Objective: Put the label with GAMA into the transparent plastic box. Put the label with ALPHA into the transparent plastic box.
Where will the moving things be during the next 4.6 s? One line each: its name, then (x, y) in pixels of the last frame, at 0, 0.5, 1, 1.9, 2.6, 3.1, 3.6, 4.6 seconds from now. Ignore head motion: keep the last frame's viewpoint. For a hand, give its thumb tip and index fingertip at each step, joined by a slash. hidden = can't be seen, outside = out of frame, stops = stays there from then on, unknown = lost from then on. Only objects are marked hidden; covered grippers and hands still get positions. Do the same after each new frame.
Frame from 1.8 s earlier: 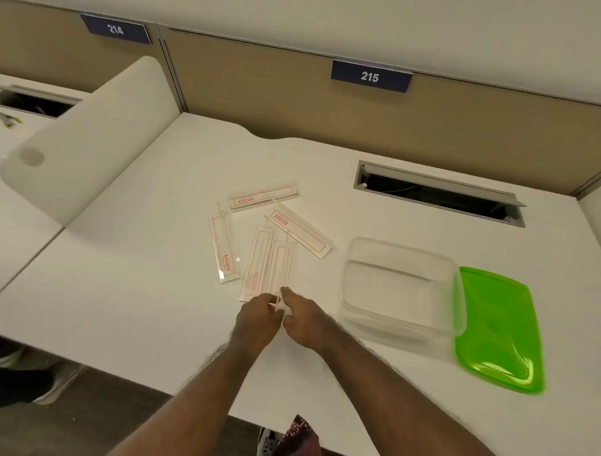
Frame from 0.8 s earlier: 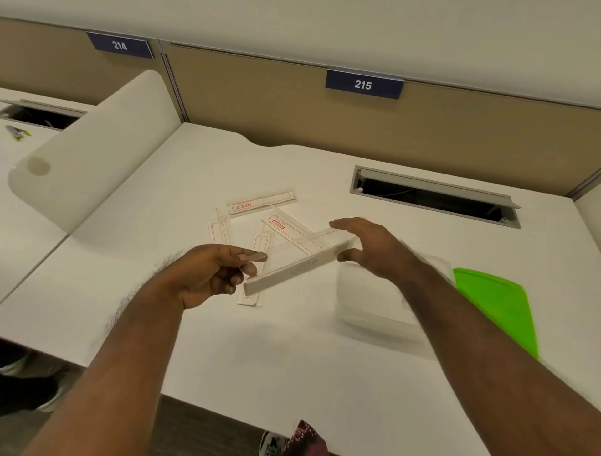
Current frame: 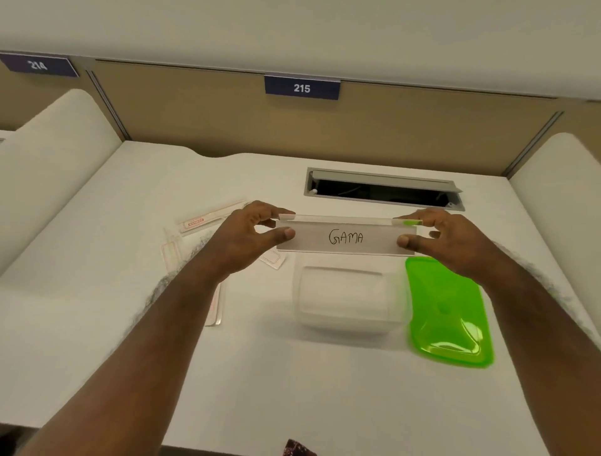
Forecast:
clear label holder marked GAMA: (346, 236) (360, 266) (349, 303) (343, 314) stops
clear label holder marked ALPHA: (216, 295) (216, 295) (216, 295) (216, 295) (216, 295) (216, 295) (208, 280) (225, 271)
left hand: (291, 229)/(294, 214) (316, 261)/(315, 245) (312, 292)/(306, 279) (317, 296)/(310, 288) (232, 265)/(227, 249) (215, 307)/(200, 305) (184, 302)/(188, 304) (167, 261)/(178, 262)
right hand: (397, 239)/(397, 221) (404, 273)/(407, 253) (383, 305)/(388, 288) (371, 317)/(381, 292) (317, 261)/(313, 247) (231, 304)/(220, 267) (229, 298)/(203, 266) (262, 268)/(259, 240)

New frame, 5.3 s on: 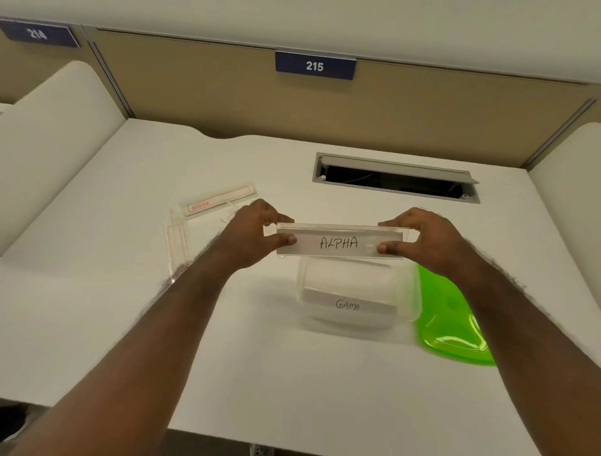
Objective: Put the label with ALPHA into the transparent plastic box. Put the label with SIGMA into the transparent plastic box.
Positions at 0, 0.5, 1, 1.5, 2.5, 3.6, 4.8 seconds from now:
clear label holder marked ALPHA: (339, 242) (358, 269) (351, 277) (348, 279) (345, 275) stops
clear label holder marked SIGMA: (256, 230) (256, 230) (256, 230) (256, 230) (256, 230) (254, 228) (288, 236)
left hand: (293, 238)/(292, 229) (324, 259)/(321, 244) (312, 261)/(311, 260) (312, 267)/(312, 264) (258, 235)/(261, 212) (261, 229)/(263, 228) (260, 221)/(272, 222)
right hand: (377, 249)/(379, 225) (391, 276)/(398, 257) (385, 279)/(392, 273) (387, 276)/(390, 274) (344, 241)/(343, 225) (284, 237)/(282, 237) (317, 232)/(309, 200)

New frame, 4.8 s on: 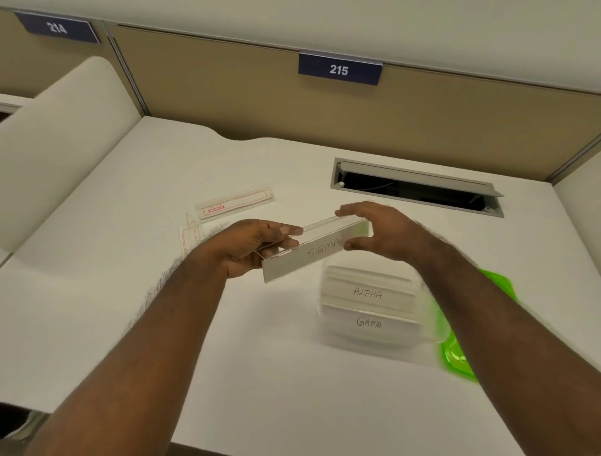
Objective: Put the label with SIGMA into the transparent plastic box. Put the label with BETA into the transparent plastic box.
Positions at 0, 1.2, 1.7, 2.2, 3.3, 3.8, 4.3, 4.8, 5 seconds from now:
clear label holder marked SIGMA: (316, 248) (385, 289) (376, 295) stops
clear label holder marked BETA: (192, 238) (192, 238) (192, 238) (192, 238) (192, 238) (192, 259) (205, 271) (240, 272) (263, 267)
left hand: (287, 232)/(299, 233) (346, 275)/(344, 262) (331, 276)/(337, 281) (355, 276)/(348, 269) (197, 268)/(181, 263) (190, 270)/(190, 273) (178, 277)/(185, 280) (190, 266)/(205, 271) (209, 248)/(224, 254)
right hand: (345, 246)/(338, 211) (409, 295)/(415, 279) (405, 296)/(410, 289) (401, 293)/(407, 280) (238, 280)/(231, 251) (213, 298)/(199, 268) (236, 279)/(212, 246) (280, 257)/(265, 227) (306, 261)/(297, 232)

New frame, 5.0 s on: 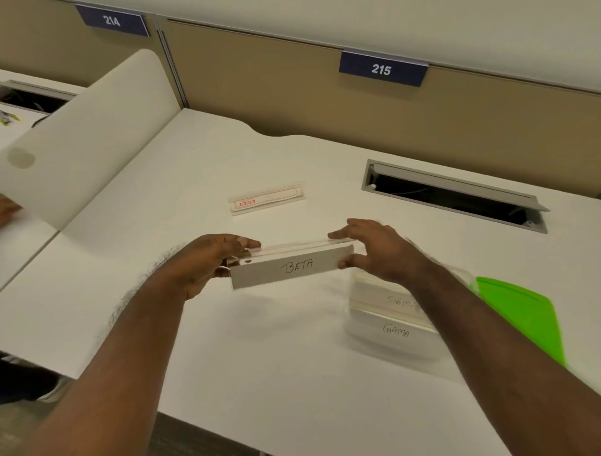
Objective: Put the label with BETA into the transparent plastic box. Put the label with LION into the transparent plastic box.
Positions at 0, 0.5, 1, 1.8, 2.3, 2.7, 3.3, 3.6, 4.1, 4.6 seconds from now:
clear label holder marked BETA: (293, 264) (379, 264) (413, 311) (402, 329) stops
left hand: (244, 241)/(257, 248) (328, 255)/(331, 239) (373, 288)/(372, 271) (360, 299)/(360, 298) (370, 305)/(363, 293) (346, 245)/(350, 235) (251, 221)/(244, 192) (232, 208)/(228, 183) (230, 200)/(237, 197) (239, 195)/(244, 197)
right hand: (338, 262)/(330, 232) (428, 274)/(422, 250) (456, 329)/(456, 303) (439, 344)/(449, 323) (431, 340)/(442, 315) (424, 274)/(431, 264) (319, 225)/(324, 200) (288, 214)/(293, 190) (271, 210)/(274, 183) (292, 216)/(285, 182)

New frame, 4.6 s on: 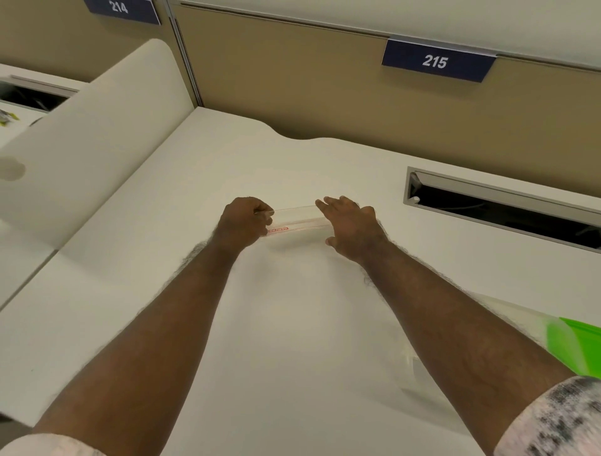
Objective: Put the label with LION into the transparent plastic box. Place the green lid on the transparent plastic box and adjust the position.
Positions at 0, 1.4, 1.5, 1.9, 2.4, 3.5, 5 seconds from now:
clear label holder marked LION: (295, 220) (496, 318) (498, 329) (479, 348) (477, 348) (480, 355) (480, 355)
green plastic lid: (578, 348) (578, 348) (578, 348) (578, 348) (578, 348) (585, 395) (525, 315)
left hand: (266, 213)/(272, 216) (451, 300)/(442, 280) (458, 311)/(448, 288) (441, 325)/(426, 309) (435, 325)/(426, 314) outside (554, 359)/(565, 371)
right hand: (328, 238)/(320, 197) (556, 325)/(554, 310) (554, 337)/(555, 321) (524, 357)/(529, 338) (514, 355)/(523, 339) outside outside

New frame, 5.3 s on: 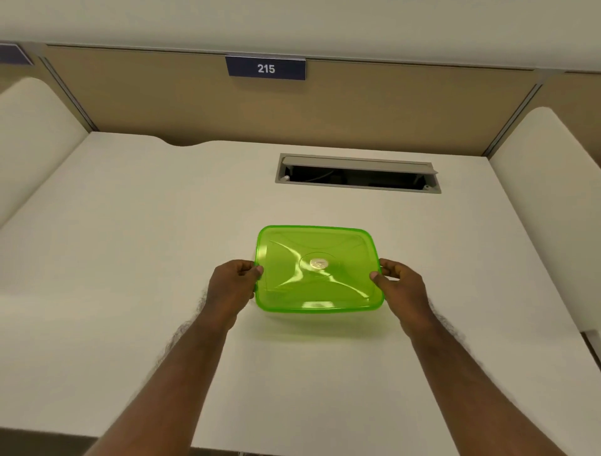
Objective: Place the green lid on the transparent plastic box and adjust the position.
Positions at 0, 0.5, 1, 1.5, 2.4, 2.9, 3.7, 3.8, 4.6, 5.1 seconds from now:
left hand: (260, 268)/(261, 273) (255, 260)/(255, 263) (251, 265)/(258, 240) (261, 274)/(257, 250) (258, 301)/(257, 257) (259, 272)/(257, 256) (263, 244)/(263, 247) (262, 244)/(263, 246) (257, 253)/(254, 263) (259, 303)/(255, 310)
right hand: (372, 275)/(378, 263) (362, 271)/(371, 261) (364, 277)/(371, 267) (366, 281)/(370, 272) (369, 290)/(369, 278) (362, 256)/(364, 270) (353, 244)/(360, 251) (354, 245)/(360, 251) (371, 283)/(370, 289) (368, 300)/(369, 310)

